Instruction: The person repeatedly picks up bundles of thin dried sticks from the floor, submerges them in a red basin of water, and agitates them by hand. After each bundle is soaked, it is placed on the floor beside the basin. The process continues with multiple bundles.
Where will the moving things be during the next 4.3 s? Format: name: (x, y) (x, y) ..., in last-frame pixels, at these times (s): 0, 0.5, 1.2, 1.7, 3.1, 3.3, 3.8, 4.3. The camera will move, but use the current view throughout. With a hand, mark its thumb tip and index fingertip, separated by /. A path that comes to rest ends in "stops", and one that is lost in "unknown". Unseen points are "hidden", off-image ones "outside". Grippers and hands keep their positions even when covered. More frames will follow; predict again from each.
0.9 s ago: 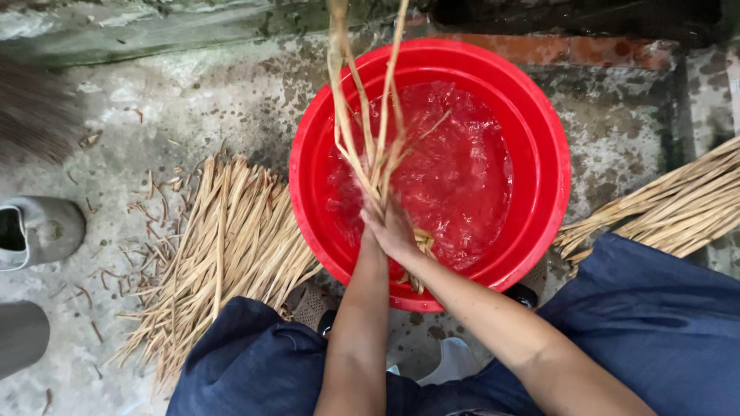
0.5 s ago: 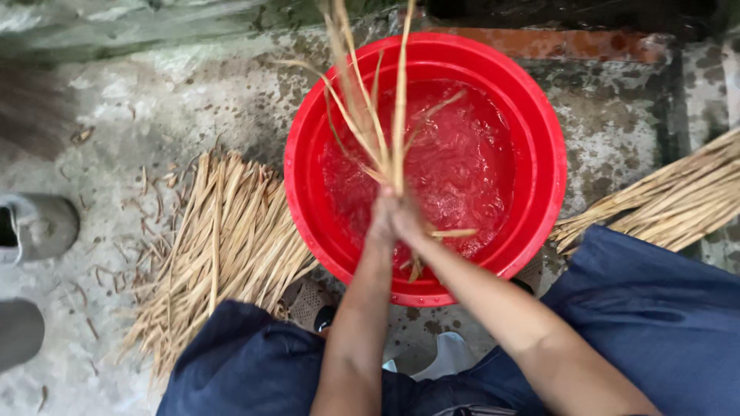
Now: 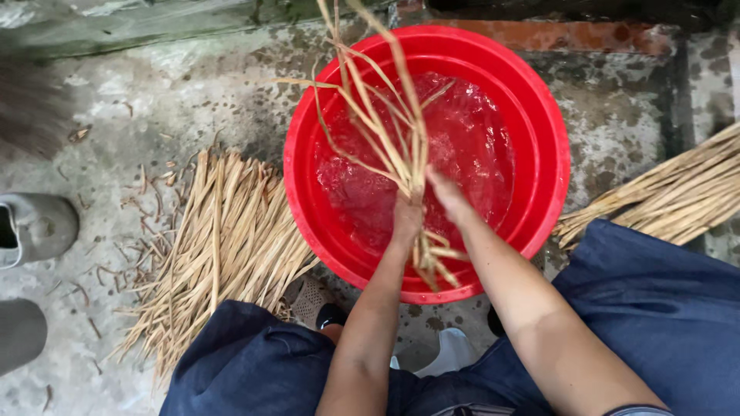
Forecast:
small bundle of dried straw stalks: (410, 173) (419, 174) (389, 180) (442, 183) (403, 183) (412, 168) (399, 159) (393, 166)
left hand: (421, 188)/(419, 186) (398, 177)/(417, 176) (389, 166)/(411, 163) (444, 197)/(451, 206) (415, 202)/(421, 209) (421, 169)/(427, 168) (403, 211)/(383, 197) (410, 216)/(412, 220)
right hand: (423, 165)/(417, 168) (401, 179)/(401, 177) (383, 177)/(380, 171) (432, 171)/(426, 171) (399, 149)/(386, 153) (469, 105)/(442, 105) (410, 197)/(410, 202) (420, 193)/(420, 198)

